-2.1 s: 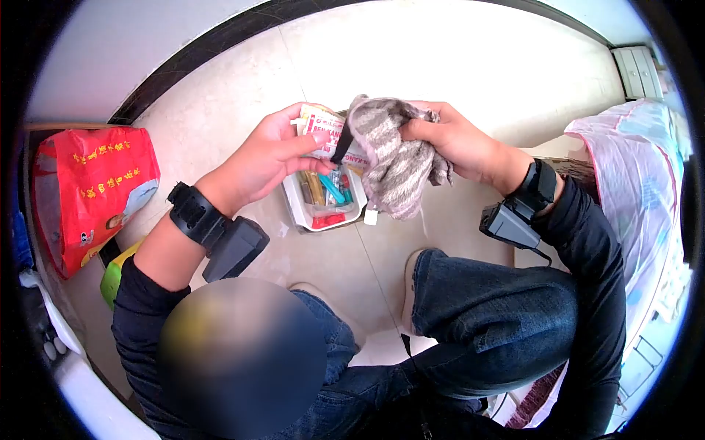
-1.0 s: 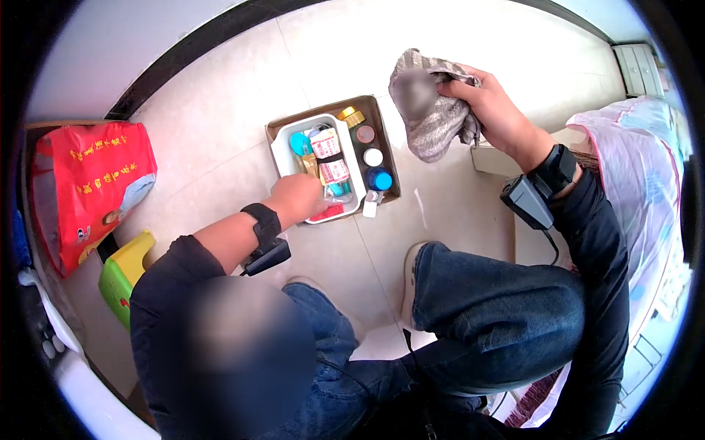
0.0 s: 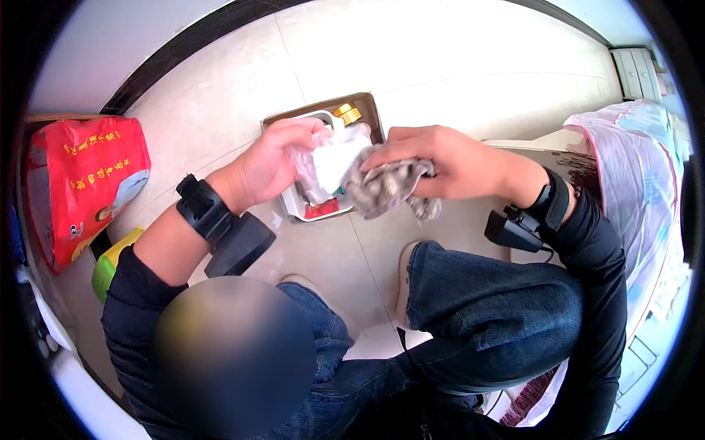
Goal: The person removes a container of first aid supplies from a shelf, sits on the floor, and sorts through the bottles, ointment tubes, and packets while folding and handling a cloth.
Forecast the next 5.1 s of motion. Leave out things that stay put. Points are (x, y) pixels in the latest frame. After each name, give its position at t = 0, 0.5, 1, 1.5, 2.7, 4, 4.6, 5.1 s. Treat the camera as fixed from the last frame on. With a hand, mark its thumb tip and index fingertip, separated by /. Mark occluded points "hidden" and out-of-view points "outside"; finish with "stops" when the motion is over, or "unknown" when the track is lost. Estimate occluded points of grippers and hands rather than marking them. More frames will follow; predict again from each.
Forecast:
gray striped cloth: (388, 185) (408, 163) (407, 155) (403, 197) (386, 206) (358, 194) (361, 199) (400, 166)
clear plastic bag with white item: (333, 157) (339, 171) (337, 173) (345, 174) (336, 165) hidden hidden (356, 180)
left hand: (317, 140)/(336, 137) (325, 188)/(364, 138) (319, 172)/(344, 143) (333, 158)/(352, 157) (321, 185)/(341, 161) (335, 199)/(361, 183) (335, 196)/(359, 177) (326, 193)/(348, 175)
right hand: (414, 187)/(371, 166) (414, 153)/(398, 131) (409, 156)/(382, 117) (383, 185)/(371, 168) (405, 214)/(362, 196) (394, 198)/(357, 191) (396, 199)/(361, 195) (419, 167)/(401, 162)

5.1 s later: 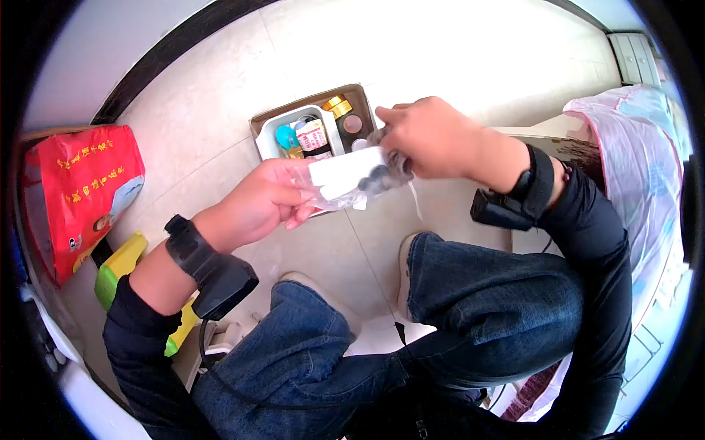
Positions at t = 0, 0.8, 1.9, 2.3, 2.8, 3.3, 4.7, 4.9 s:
gray striped cloth: (391, 159) (388, 204) (395, 178) (398, 168) (393, 150) (385, 157) (380, 163) (380, 165)
clear plastic bag with white item: (346, 176) (352, 203) (296, 151) stops
left hand: (314, 192)/(337, 172) (327, 190)/(348, 185) (283, 173)/(284, 165) (270, 146)/(258, 185) unknown
right hand: (411, 159)/(392, 155) (366, 216)/(364, 186) (390, 170)/(383, 149) (392, 157)/(386, 139) (386, 139)/(379, 123) (377, 147)/(372, 128) (373, 151)/(370, 133) (375, 152)/(371, 133)

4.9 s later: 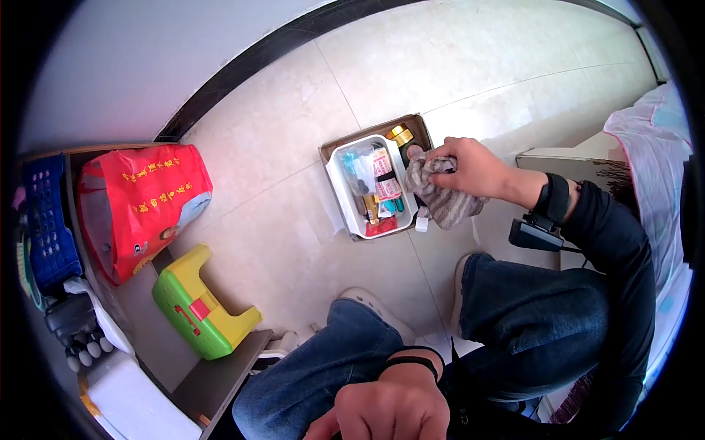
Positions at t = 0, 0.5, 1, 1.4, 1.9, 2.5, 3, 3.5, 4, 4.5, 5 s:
left hand: outside (300, 405)/(359, 424) (300, 398)/(357, 415) (302, 383)/(350, 410) (306, 392)/(354, 423) (305, 400)/(357, 422) (289, 308)/(339, 342) (392, 212)/(387, 208) (391, 210)/(379, 213) (389, 210)/(383, 219) (367, 214)/(372, 219)

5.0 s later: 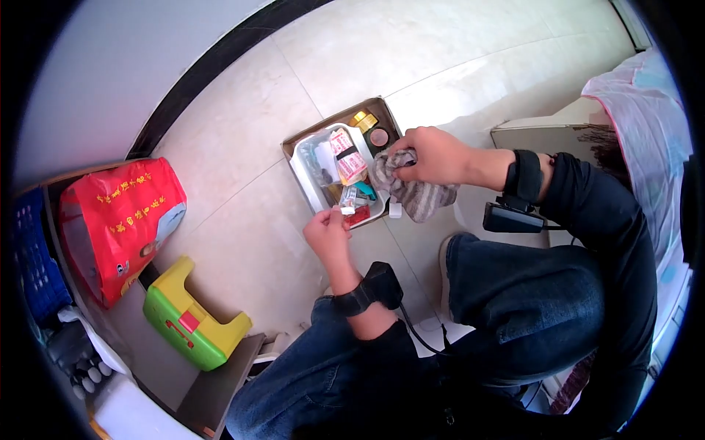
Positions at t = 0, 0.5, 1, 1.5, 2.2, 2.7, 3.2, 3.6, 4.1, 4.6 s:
gray striped cloth: (410, 187) (407, 190) (396, 179) (430, 210) (335, 197) (373, 99) (352, 188) (373, 108) (370, 182) (376, 176)
white and green ointment tube: (348, 199) (346, 171) (365, 154) (375, 215) (341, 148) (334, 169) (360, 138) (332, 166) (334, 170) (341, 158)
left hand: (335, 206)/(340, 211) (327, 212)/(332, 219) (389, 202)/(387, 204) (338, 202)/(346, 200) (315, 214)/(312, 197) (313, 218)/(332, 204) (325, 213)/(334, 197) (307, 220)/(323, 203) (318, 198)/(333, 187) (343, 192)/(344, 168)
right hand: (400, 176)/(396, 160) (395, 175)/(394, 165) (385, 192)/(368, 165) (413, 223)/(391, 213) (371, 223)/(332, 222) (396, 131)/(365, 106) (390, 226)/(365, 218) (392, 136)/(363, 117) (392, 203)/(357, 193) (392, 211)/(367, 192)

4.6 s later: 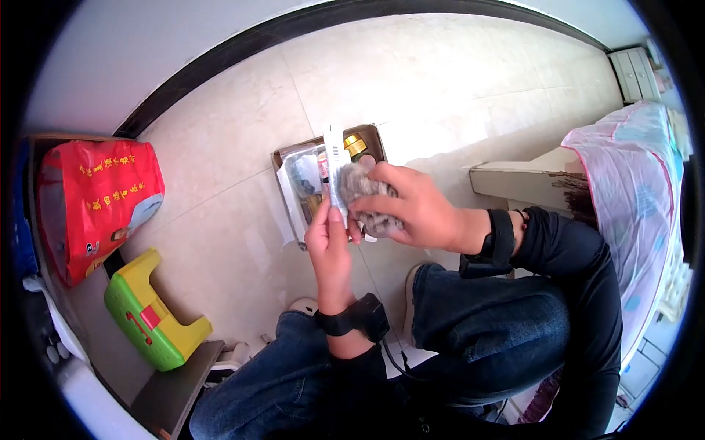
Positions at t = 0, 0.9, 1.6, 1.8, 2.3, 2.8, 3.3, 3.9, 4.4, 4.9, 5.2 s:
gray striped cloth: (369, 198) (361, 178) (347, 201) (350, 210) (364, 194) (386, 171) (389, 197) stops
white and green ointment tube: (336, 176) (335, 202) (337, 166) (340, 155) (317, 180) (293, 207) (308, 233) (315, 219) (321, 218) (330, 225) (335, 222)
left hand: (333, 209)/(336, 186) (317, 214)/(333, 199) (317, 231)/(305, 213) (324, 223)/(307, 205) (317, 227)/(318, 216) (261, 224)/(272, 222) (299, 224)/(295, 228) (304, 215)/(300, 220) (289, 217)/(292, 224) (307, 215)/(307, 221) (322, 204)/(317, 210)
right hand: (378, 232)/(360, 211) (380, 201)/(362, 188) (358, 237)/(355, 227) (365, 226)/(363, 214) (373, 228)/(363, 219) (404, 186)/(390, 173) (406, 212)/(394, 201) stops

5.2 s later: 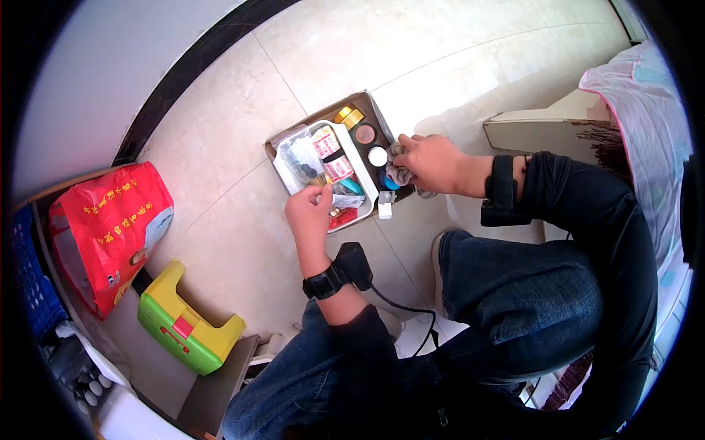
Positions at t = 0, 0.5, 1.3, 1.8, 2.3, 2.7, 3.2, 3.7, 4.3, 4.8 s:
gray striped cloth: (399, 167) (401, 165) (402, 163) (402, 163) (379, 136) (382, 161) (391, 189) (386, 229) (380, 195) (381, 202)
white and green ointment tube: (343, 201) (345, 190) (331, 181) stops
red coupon card with QR code: (343, 218) (343, 218) (343, 218) (333, 219) (290, 189) (258, 210) (287, 264) (311, 250) (300, 202) (298, 203)
left hand: (325, 185)/(322, 192) (329, 168)/(325, 174) (353, 246)/(342, 227) (333, 222)/(331, 220) (292, 207)/(292, 205) (307, 200)/(310, 197) (325, 219)/(334, 217) (303, 207)/(317, 202) (339, 197)/(345, 193) (332, 199)/(340, 193)
right hand: (415, 177)/(404, 167) (418, 176)/(404, 163) (417, 173)/(406, 163) (417, 174)/(406, 164) (401, 155)/(383, 138) (386, 150)/(360, 135) (369, 171)/(357, 164) (367, 225)/(361, 202) (364, 180)/(363, 153) (369, 181)/(367, 161)

